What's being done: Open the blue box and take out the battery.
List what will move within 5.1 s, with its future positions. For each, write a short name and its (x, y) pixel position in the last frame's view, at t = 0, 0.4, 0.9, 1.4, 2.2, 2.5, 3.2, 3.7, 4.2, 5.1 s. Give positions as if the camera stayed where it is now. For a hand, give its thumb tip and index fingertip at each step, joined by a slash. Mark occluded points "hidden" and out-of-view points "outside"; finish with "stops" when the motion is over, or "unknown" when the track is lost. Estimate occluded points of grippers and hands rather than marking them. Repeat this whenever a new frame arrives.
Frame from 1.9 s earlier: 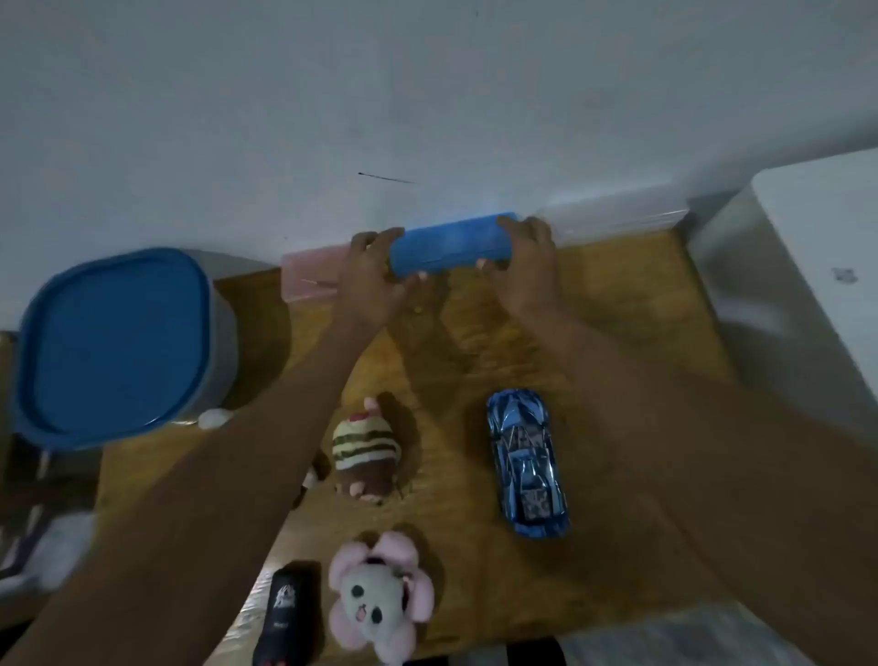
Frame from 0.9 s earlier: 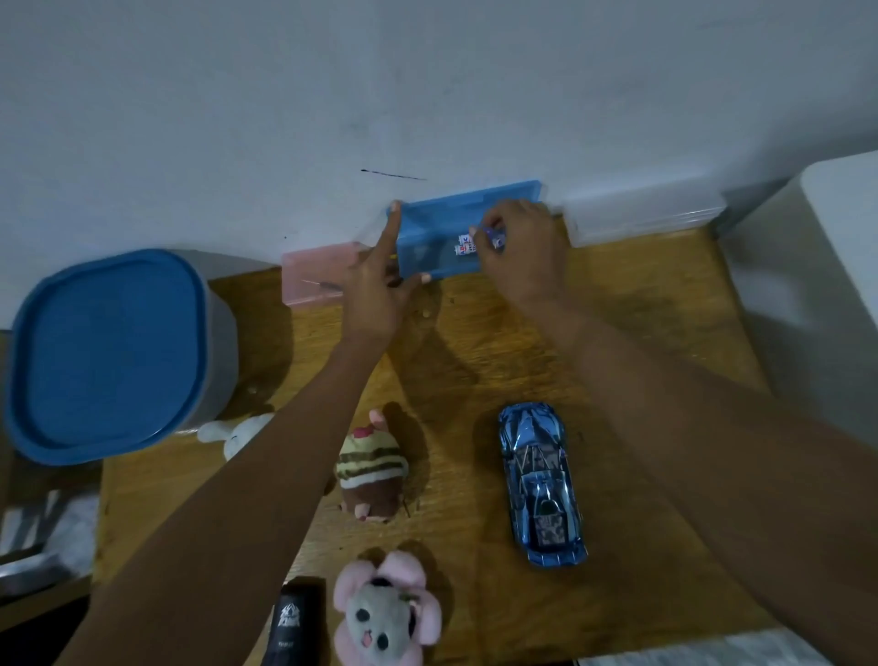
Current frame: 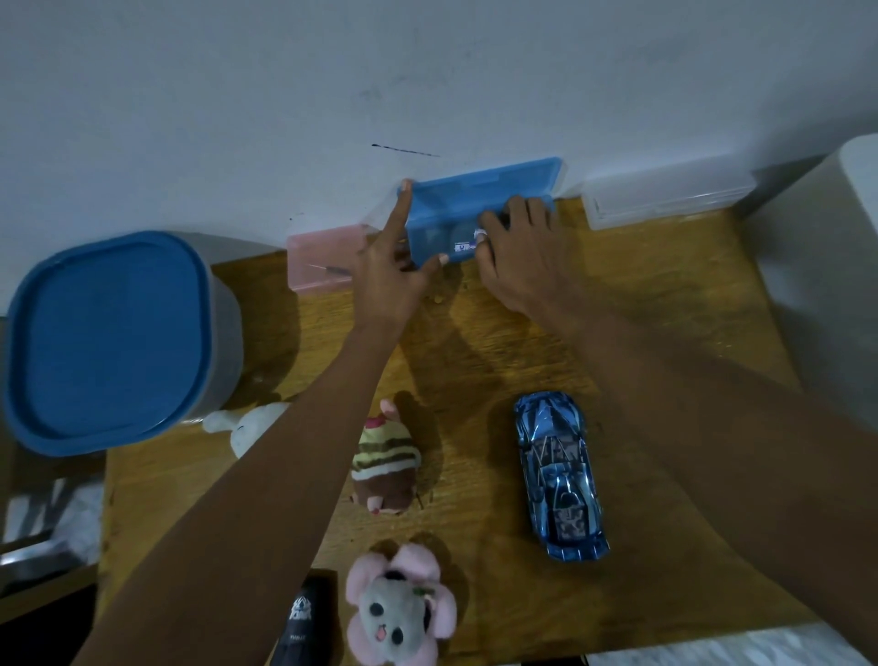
blue plastic box: (473, 217) (473, 213) (472, 214) (469, 216) (470, 214) (478, 213) (485, 214) (483, 215) (486, 232) (448, 240)
bunch of blue and white batteries: (471, 243) (467, 243) (462, 250) (463, 250) (481, 233) (485, 249) (519, 268) (509, 274) stops
left hand: (446, 255)/(394, 183) (446, 253)/(394, 181) (446, 252)/(392, 180) (445, 254)/(391, 184) (440, 258)/(392, 181) (439, 256)/(391, 181) (443, 256)/(393, 184) (441, 256)/(385, 186) (441, 240)/(417, 217) (386, 233)/(353, 203)
right hand: (484, 239)/(496, 223) (482, 237)/(494, 227) (477, 239)/(486, 233) (477, 236)/(481, 238) (467, 232)/(485, 224) (490, 249)/(481, 229) (494, 288)/(490, 267) (531, 214)/(565, 157) (527, 224)/(549, 202) (469, 221)/(483, 186)

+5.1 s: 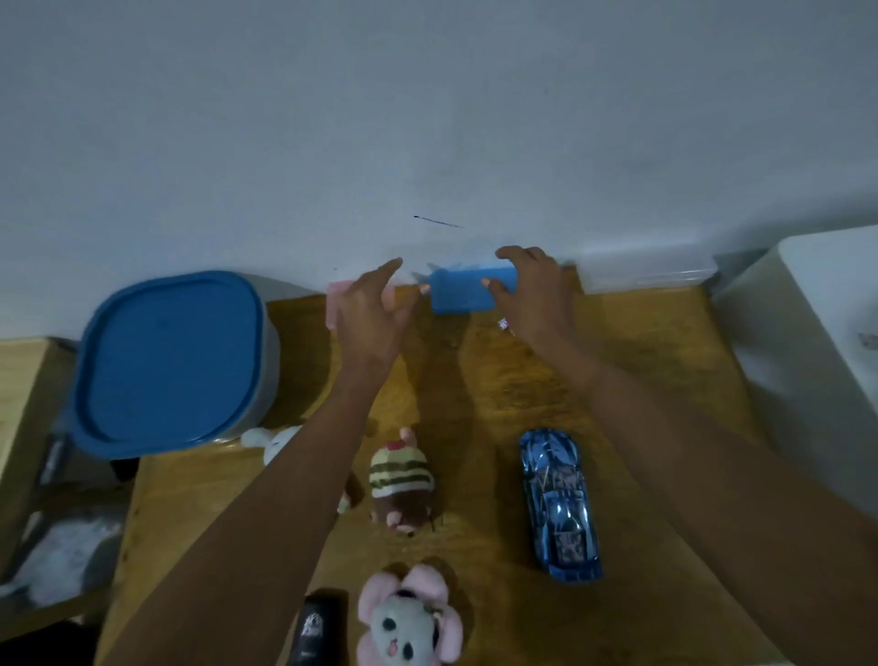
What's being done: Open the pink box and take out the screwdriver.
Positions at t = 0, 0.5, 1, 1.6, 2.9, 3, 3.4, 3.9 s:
pink plastic box: (340, 299) (374, 303) (376, 300) (375, 293) (369, 296) (369, 300) stops
small screwdriver: (365, 312) (365, 312) (365, 312) (365, 312) (379, 261) (382, 266) (383, 292) (384, 306)
left hand: (421, 283)/(394, 258) (351, 327)/(332, 294) (349, 327)/(329, 292) (355, 328)/(320, 276) (360, 332)/(318, 285) (360, 331)/(314, 287) (354, 330)/(326, 289) (353, 322)/(338, 299)
right hand: (488, 278)/(499, 252) (379, 326)/(383, 282) (370, 309)/(377, 283) (380, 264)/(386, 266) (394, 277)/(386, 253) (398, 285)/(389, 259) (397, 307)/(398, 270) (391, 316)/(394, 293)

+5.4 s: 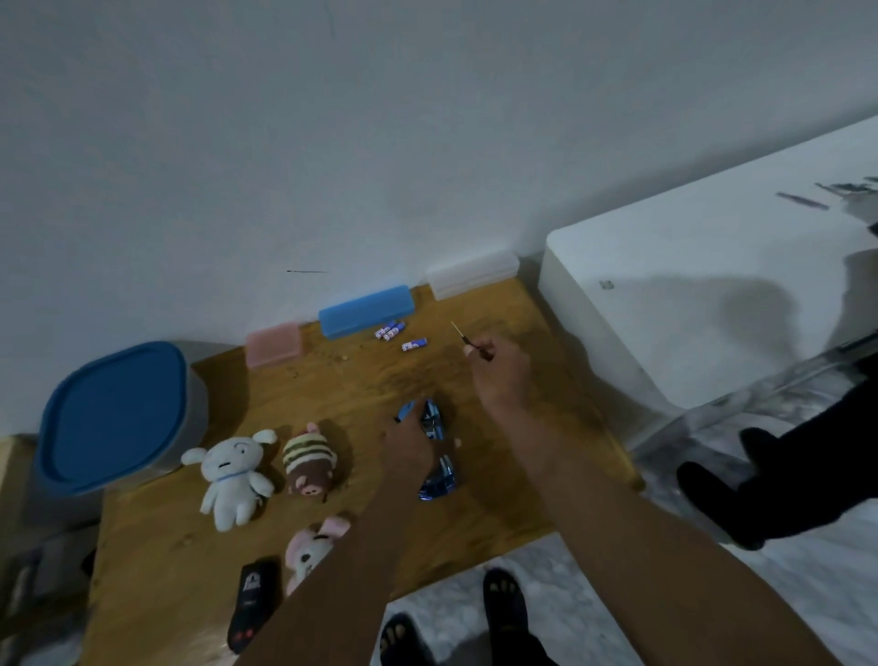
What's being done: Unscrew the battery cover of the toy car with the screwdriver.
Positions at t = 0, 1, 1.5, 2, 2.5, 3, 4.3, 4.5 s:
small screwdriver: (466, 341) (418, 272) (391, 295) (399, 306) (399, 304) (398, 302) (402, 292) (404, 284)
blue toy car: (431, 448) (351, 381) (341, 387) (343, 395) (343, 389) (340, 388) (341, 364) (340, 358)
black battery cover: hidden hidden hidden (371, 376) (368, 370) (363, 362) (365, 346) (364, 339)
left hand: (454, 439)/(421, 397) (385, 343)/(375, 311) (346, 338)/(359, 305) (362, 349)/(366, 336) (373, 368)/(369, 332) (380, 377)/(365, 336) (385, 364)/(361, 325) (380, 353)/(356, 314)
right hand: (469, 347)/(471, 345) (433, 283)/(432, 285) (417, 287)/(408, 285) (406, 291)/(413, 277) (404, 289)/(411, 275) (401, 291)/(406, 275) (408, 282)/(409, 267) (409, 279)/(413, 264)

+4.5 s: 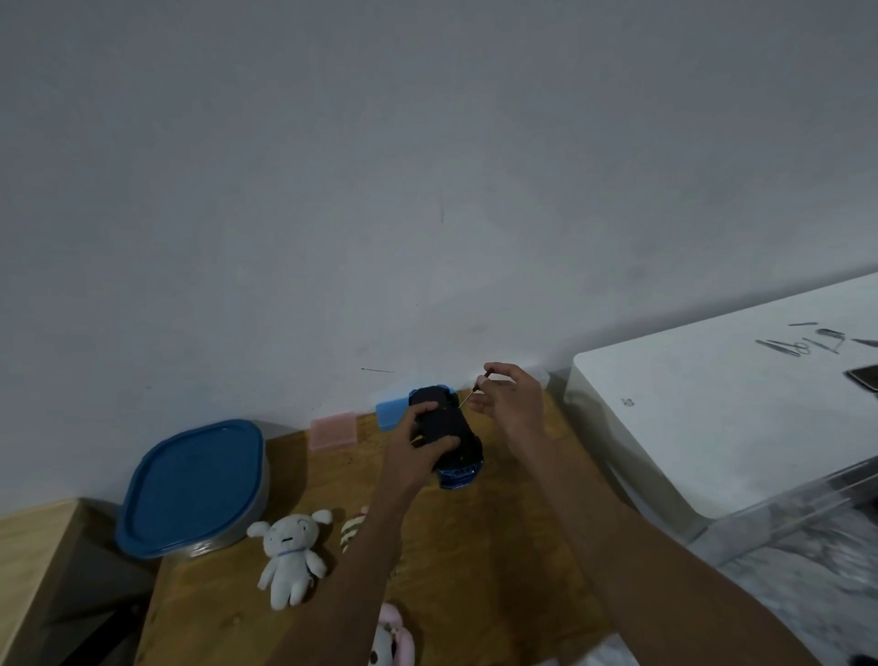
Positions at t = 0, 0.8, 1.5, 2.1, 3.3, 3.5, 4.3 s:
small screwdriver: (477, 386) (467, 387) (458, 381) (465, 377) (459, 376) (455, 372) (459, 367)
left hand: (456, 440)/(437, 407) (461, 442)/(443, 406) (462, 444)/(441, 411) (465, 441)/(444, 410) (466, 436)/(443, 405) (470, 435)/(444, 404) (473, 436)/(445, 401)
right hand: (480, 382)/(484, 372) (473, 381)/(479, 373) (459, 385)/(461, 367) (463, 376)/(467, 368) (461, 366)/(463, 358) stops

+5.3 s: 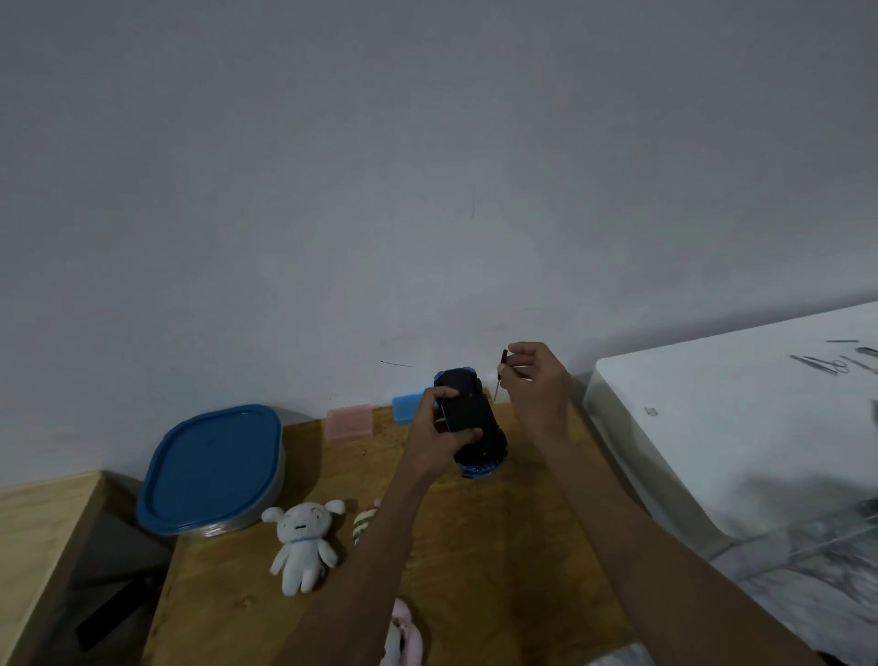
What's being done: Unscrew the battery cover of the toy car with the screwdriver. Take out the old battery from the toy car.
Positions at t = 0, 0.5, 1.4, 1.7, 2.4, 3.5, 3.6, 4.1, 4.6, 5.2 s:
small screwdriver: (499, 372) (517, 496) (521, 524) stops
blue toy car: (469, 422) (457, 438) (451, 438) (448, 432) (438, 430) (431, 455) (433, 453) (444, 432) stops
black battery cover: (468, 413) (457, 434) (450, 434) (446, 426) (460, 412) (485, 543) stops
blue and white battery: hidden hidden hidden hidden (432, 419) (428, 444) (429, 441) (441, 421) (446, 425) (455, 407)
blue and white battery: hidden hidden hidden hidden (435, 428) (431, 453) (432, 449) (445, 431) (448, 433) (452, 429)
blue and white battery: hidden hidden hidden hidden (439, 436) (434, 461) (436, 457) (449, 439) (451, 442) (456, 438)
left hand: (477, 432)/(457, 398) (464, 449)/(446, 420) (468, 459)/(442, 418) (464, 454)/(440, 411) (453, 455)/(430, 404) (443, 482)/(422, 431) (444, 478)/(424, 426) (458, 467)/(434, 406) stops
right hand: (505, 367)/(511, 351) (518, 509)/(511, 502) (485, 403)/(484, 398) (453, 413)/(451, 398) (469, 395)/(468, 393) (488, 500)/(488, 499) (485, 463)/(484, 459) (455, 421)/(454, 415) (456, 412)/(461, 419) (461, 397)/(463, 392)

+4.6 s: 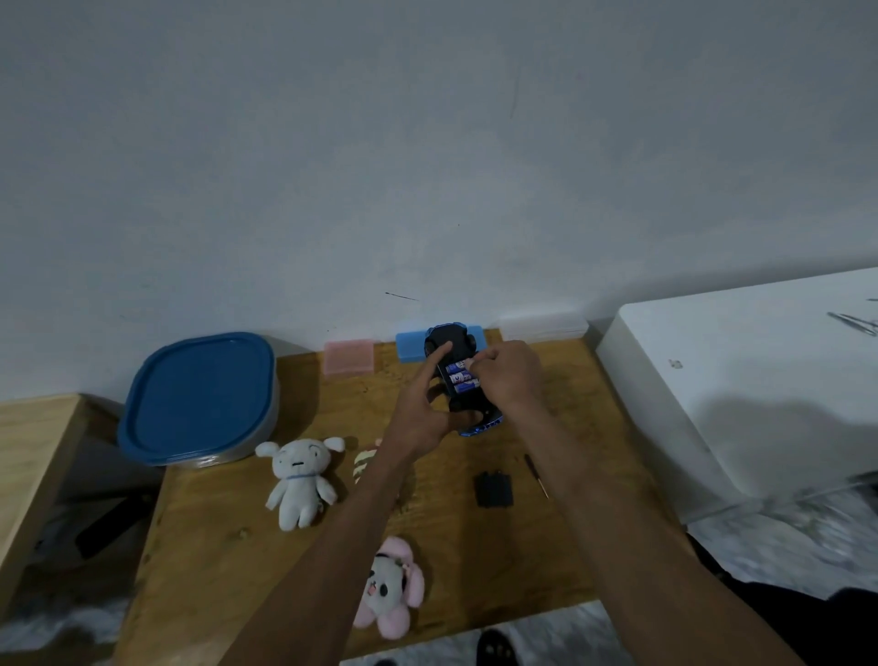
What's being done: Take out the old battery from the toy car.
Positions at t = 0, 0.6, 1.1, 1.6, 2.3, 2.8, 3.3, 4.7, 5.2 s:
blue toy car: (464, 379) (466, 378) (472, 381) (470, 382) (480, 384) (474, 374) (468, 367) (462, 433) (456, 458)
blue and white battery: (460, 367) (474, 349) hidden hidden hidden hidden (511, 362) (537, 373) (536, 404)
blue and white battery: (464, 376) (469, 372) hidden hidden (482, 379) hidden hidden hidden hidden
blue and white battery: (466, 386) (473, 382) hidden hidden hidden (479, 380) (474, 376) (518, 393) (526, 428)
left hand: (479, 420)/(451, 349) (481, 414)/(453, 345) (480, 422)/(464, 342) (485, 423)/(463, 343) (485, 427)/(467, 346) (480, 419)/(456, 339) (487, 412)/(455, 334) (459, 474)/(450, 399) (454, 503)/(448, 424)
right hand: (473, 354)/(476, 361) (482, 337)/(485, 331) (469, 378)/(463, 373) (460, 374)/(471, 374) (468, 378)/(468, 374) (509, 331)/(509, 368) (487, 363)/(493, 370) (518, 360)/(511, 365) (519, 405)/(509, 397)

